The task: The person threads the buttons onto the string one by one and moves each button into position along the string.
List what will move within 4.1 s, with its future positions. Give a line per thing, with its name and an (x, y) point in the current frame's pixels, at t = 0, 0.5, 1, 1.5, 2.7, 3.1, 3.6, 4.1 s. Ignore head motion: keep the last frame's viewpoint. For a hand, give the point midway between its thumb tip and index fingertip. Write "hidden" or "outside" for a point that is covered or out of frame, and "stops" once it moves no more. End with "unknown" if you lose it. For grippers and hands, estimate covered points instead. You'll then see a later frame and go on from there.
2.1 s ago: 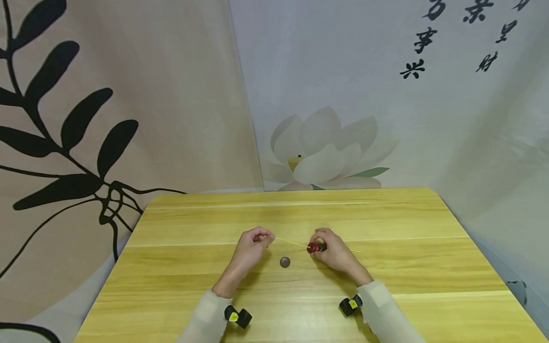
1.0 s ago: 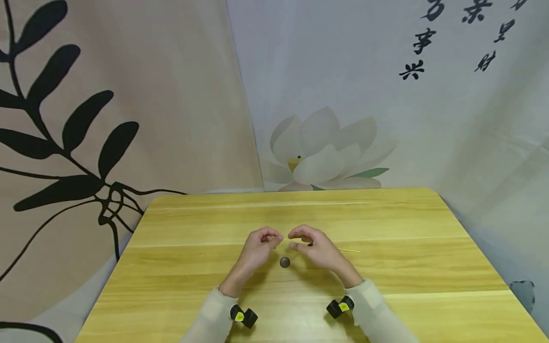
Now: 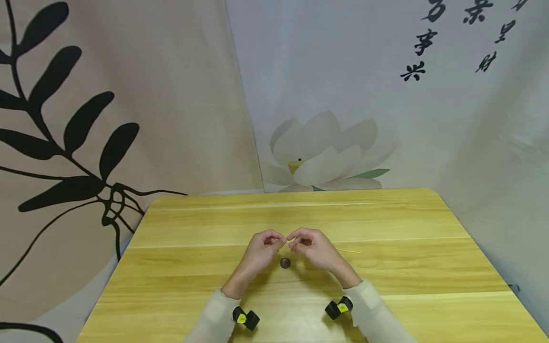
thin yellow string: (296, 242) (299, 243) (303, 242) (310, 249) (315, 253) stops
left hand: (280, 241) (280, 242) (279, 243) (278, 250) (282, 260) stops
right hand: (285, 243) (287, 245) (292, 243) (299, 239) (314, 234) stops

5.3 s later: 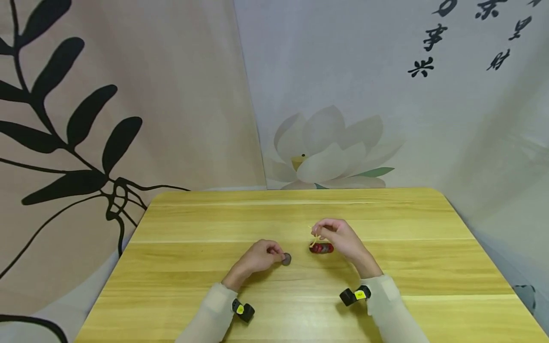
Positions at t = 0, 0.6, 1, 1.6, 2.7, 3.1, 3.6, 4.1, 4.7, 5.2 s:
round dark brown button: (287, 259) (283, 248) (284, 241) (287, 237) (291, 237) stops
thin yellow string: (314, 243) (313, 243) (313, 245) (311, 245) (307, 247) (306, 249) (305, 251) (306, 248) (309, 244) (310, 243)
left hand: (279, 257) (276, 247) (276, 242) (280, 239) (283, 238) stops
right hand: (309, 229) (306, 231) (302, 233) (296, 237) (294, 241) stops

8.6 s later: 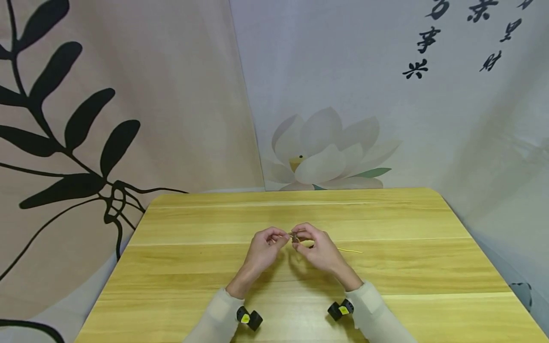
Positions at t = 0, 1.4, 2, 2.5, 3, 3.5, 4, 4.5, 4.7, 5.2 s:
round dark brown button: (295, 238) (294, 241) (294, 240) (297, 240) (300, 241) (303, 242) (304, 246) (307, 249) stops
left hand: (284, 237) (279, 238) (278, 237) (276, 237) (274, 236) (272, 235) (270, 235) stops
right hand: (287, 239) (287, 242) (288, 241) (291, 241) (294, 242) (296, 244) (298, 247) (301, 251) stops

